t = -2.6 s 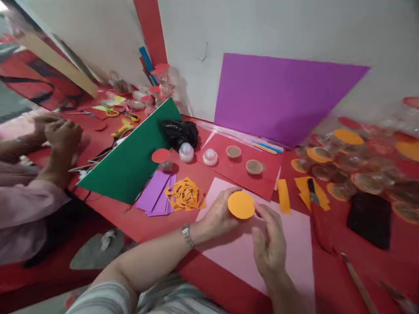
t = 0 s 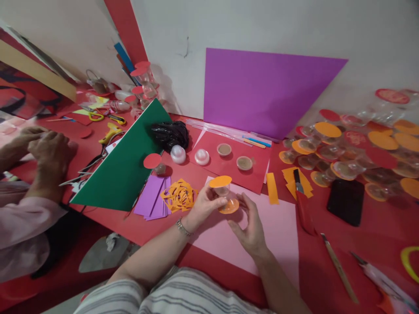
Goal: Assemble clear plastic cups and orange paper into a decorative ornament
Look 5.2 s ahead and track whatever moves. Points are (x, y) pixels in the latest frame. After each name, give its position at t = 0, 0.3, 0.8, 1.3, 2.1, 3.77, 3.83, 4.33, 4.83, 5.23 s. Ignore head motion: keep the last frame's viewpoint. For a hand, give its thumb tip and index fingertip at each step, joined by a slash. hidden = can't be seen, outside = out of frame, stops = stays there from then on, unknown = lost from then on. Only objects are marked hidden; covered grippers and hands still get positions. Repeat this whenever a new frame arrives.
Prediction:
clear plastic cup hourglass with orange paper ends: (225, 194) (229, 199) (259, 193) (236, 199) (241, 196) (242, 199) (241, 199) (229, 206) (248, 199) (239, 200)
left hand: (230, 201)/(224, 190) (242, 210)/(232, 203) (234, 210)/(233, 192) (234, 209)/(233, 193) (233, 213)/(235, 193) (235, 218)/(233, 189) (236, 219)/(232, 189) (238, 219)/(234, 200) (233, 216)/(232, 187) (236, 220)/(232, 190)
right hand: (227, 220)/(241, 194) (226, 218)/(238, 196) (261, 207)/(244, 199) unknown

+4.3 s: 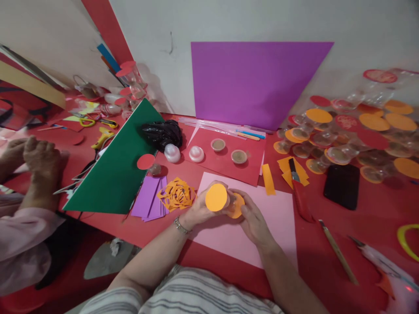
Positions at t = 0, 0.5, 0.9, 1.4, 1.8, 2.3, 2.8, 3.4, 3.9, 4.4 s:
clear plastic cup hourglass with orange paper ends: (225, 201) (243, 192) (234, 194) (225, 201) (239, 198) (232, 199) (221, 200) (223, 198) (244, 186) hidden
left hand: (233, 213)/(229, 195) (229, 210)/(227, 182) (232, 214)/(227, 185) (228, 211)/(229, 197) (230, 215)/(230, 185) (236, 220)/(234, 188) (236, 219)/(232, 184) (235, 211)/(227, 184) (235, 214)/(228, 178) (233, 212)/(227, 178)
right hand: (240, 204)/(235, 192) (247, 198)/(255, 188) (233, 204)/(246, 191) (240, 203)/(234, 189) (247, 202)/(245, 188) (237, 207)/(244, 191) (229, 210)/(241, 196) (229, 209)/(238, 191) (234, 201)/(244, 187) unknown

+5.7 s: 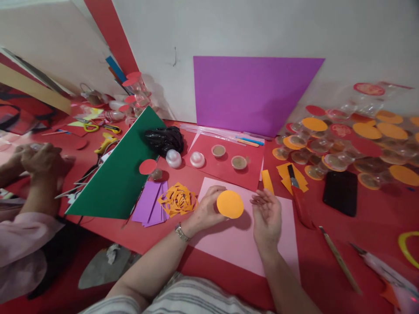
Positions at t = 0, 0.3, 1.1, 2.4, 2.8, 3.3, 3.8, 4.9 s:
clear plastic cup hourglass with orange paper ends: (229, 205) (233, 207) (231, 209) (232, 212) (233, 217) (233, 215) stops
left hand: (235, 218)/(230, 198) (233, 215)/(233, 203) (232, 213)/(233, 209) (231, 215)/(234, 215) (236, 225)/(236, 223) (237, 223)/(236, 214) (235, 218)/(233, 213) (237, 219)/(236, 211)
right hand: (254, 203)/(262, 190) (263, 204)/(265, 192) (220, 218)/(220, 197) (226, 221)/(227, 203) (225, 222)/(226, 204) (230, 224)/(228, 207) stops

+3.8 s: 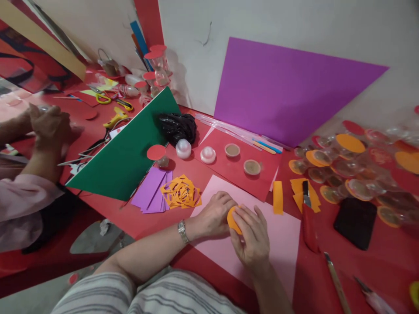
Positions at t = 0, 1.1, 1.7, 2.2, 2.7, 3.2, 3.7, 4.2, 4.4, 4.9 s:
right hand: (234, 226)/(231, 213) (235, 228)/(233, 212) (235, 227)/(235, 210) (233, 225)/(234, 207) (230, 225)/(235, 207) (229, 226)/(233, 206) (232, 231)/(250, 206) (227, 228)/(236, 204) (226, 227)/(236, 204) (232, 224)/(246, 199)

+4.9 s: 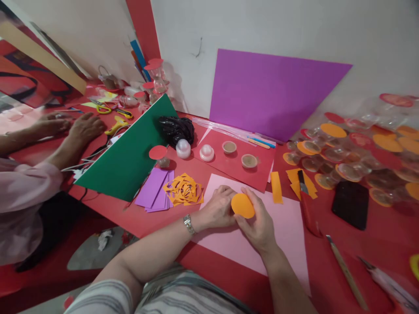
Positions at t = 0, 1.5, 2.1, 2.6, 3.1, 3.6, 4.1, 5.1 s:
left hand: (239, 217)/(239, 209) (239, 221)/(237, 210) (240, 222)/(236, 212) (237, 218)/(234, 209) (234, 213)/(233, 208) (234, 212)/(234, 204) (235, 213)/(238, 202) (232, 209)/(243, 203)
right hand: (235, 214)/(246, 188) (233, 222)/(245, 198) (234, 217)/(249, 194) (236, 214)/(250, 193) (234, 215)/(251, 193) (237, 214)/(252, 192) (237, 214)/(252, 193) (236, 208)/(255, 180)

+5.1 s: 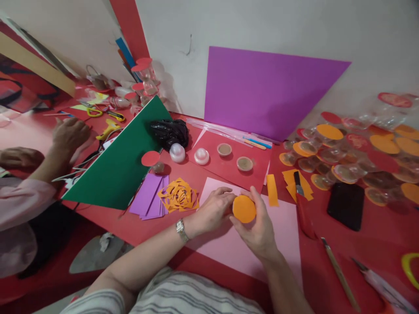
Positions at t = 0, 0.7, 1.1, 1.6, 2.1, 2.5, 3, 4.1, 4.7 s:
clear plastic cup hourglass with orange paper ends: (244, 210) (242, 206) (234, 201) (234, 201) (242, 199) (243, 197) (239, 191) (233, 194) (236, 197)
left hand: (228, 214)/(238, 208) (237, 210)/(237, 201) (242, 209)/(235, 194) (241, 210)/(235, 197) (240, 211)/(233, 185) (234, 205)/(232, 184) (239, 204)/(234, 189) (245, 210)/(242, 197) (244, 212)/(236, 191)
right hand: (231, 215)/(250, 187) (231, 219)/(257, 190) (231, 215)/(246, 189) (234, 215)/(244, 189) (245, 210)/(257, 190) (252, 206)/(266, 191) (257, 211)/(270, 193) (238, 219)/(256, 191) (228, 215)/(242, 193)

